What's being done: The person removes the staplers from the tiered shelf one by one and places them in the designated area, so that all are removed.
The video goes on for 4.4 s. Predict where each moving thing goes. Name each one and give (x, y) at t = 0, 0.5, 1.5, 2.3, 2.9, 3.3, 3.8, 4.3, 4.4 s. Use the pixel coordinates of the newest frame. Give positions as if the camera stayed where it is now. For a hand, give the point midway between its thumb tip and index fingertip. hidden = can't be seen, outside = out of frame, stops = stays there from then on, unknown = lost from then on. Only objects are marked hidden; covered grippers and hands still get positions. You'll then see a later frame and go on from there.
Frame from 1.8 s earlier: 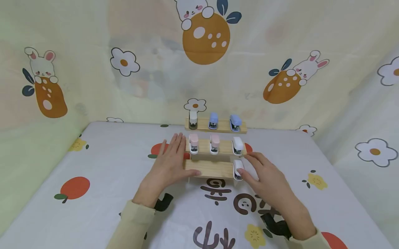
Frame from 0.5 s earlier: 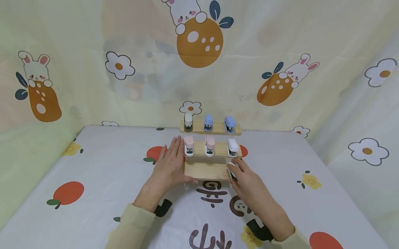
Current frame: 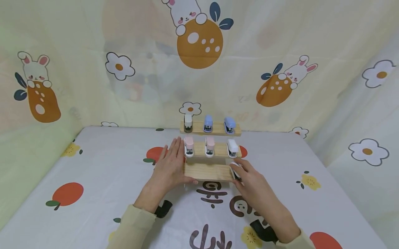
white mini stapler: (236, 172) (250, 171) (261, 160) (257, 162) (256, 163) (257, 161) (257, 161) hidden hidden
right hand: (237, 172) (249, 170) (262, 158) (258, 161) (257, 162) (256, 159) (253, 153) (246, 148) (245, 147)

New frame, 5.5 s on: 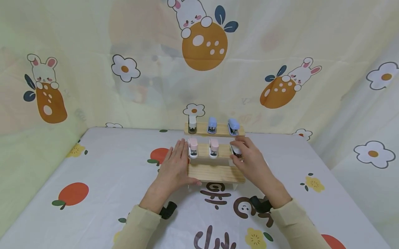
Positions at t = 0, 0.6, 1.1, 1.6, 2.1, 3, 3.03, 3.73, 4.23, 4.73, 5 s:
white mini stapler: (236, 149) (237, 150) (238, 151) (246, 153) (257, 153) (277, 155) (277, 155) (281, 160) (280, 163) stops
right hand: (236, 149) (237, 149) (239, 149) (247, 148) (257, 150) (277, 152) (277, 152) (280, 157) (279, 160) stops

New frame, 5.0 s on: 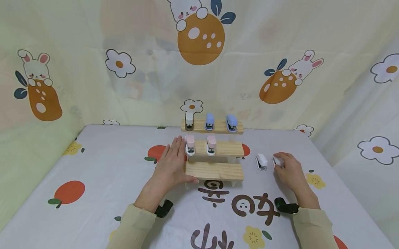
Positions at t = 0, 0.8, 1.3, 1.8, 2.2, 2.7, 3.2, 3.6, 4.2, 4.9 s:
right hand: (279, 159) (275, 150) (264, 148) (252, 146) (245, 146) (234, 145) (225, 144) (219, 145) (213, 147) (215, 146)

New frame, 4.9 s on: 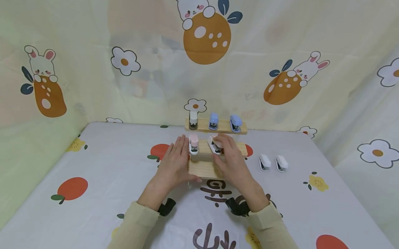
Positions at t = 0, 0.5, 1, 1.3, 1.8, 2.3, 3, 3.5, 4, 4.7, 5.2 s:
pink mini stapler: (215, 145) (217, 146) (216, 146) (219, 147) (227, 146) (238, 145) (254, 145) (269, 145) (282, 147) (295, 152) (301, 156)
right hand: (219, 146) (219, 146) (219, 145) (222, 145) (230, 144) (240, 143) (255, 143) (269, 143) (281, 144) (294, 147) (299, 151)

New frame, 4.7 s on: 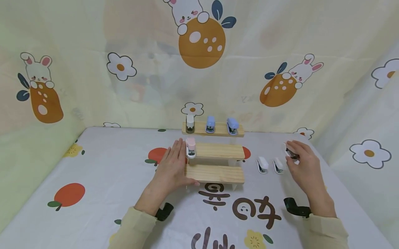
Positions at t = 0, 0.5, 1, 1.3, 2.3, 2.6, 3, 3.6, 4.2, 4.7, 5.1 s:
pink mini stapler: (292, 154) (298, 157) (299, 159) (298, 162) (295, 167) stops
right hand: (291, 149) (297, 152) (298, 155) (298, 158) (299, 162) (299, 162) (298, 158) (285, 151) (255, 147) (236, 147) (222, 147)

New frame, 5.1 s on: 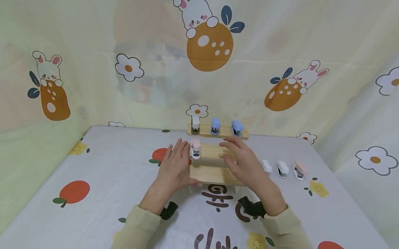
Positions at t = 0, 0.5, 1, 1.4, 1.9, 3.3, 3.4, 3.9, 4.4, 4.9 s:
pink mini stapler: (196, 149) (196, 149) (195, 151) (195, 150) (196, 149) (229, 154) (232, 155) (244, 157) (255, 162) (266, 169)
right hand: (227, 149) (211, 148) (200, 147) (199, 149) (200, 149) (233, 153) (236, 154) (247, 156) (256, 159) (264, 165)

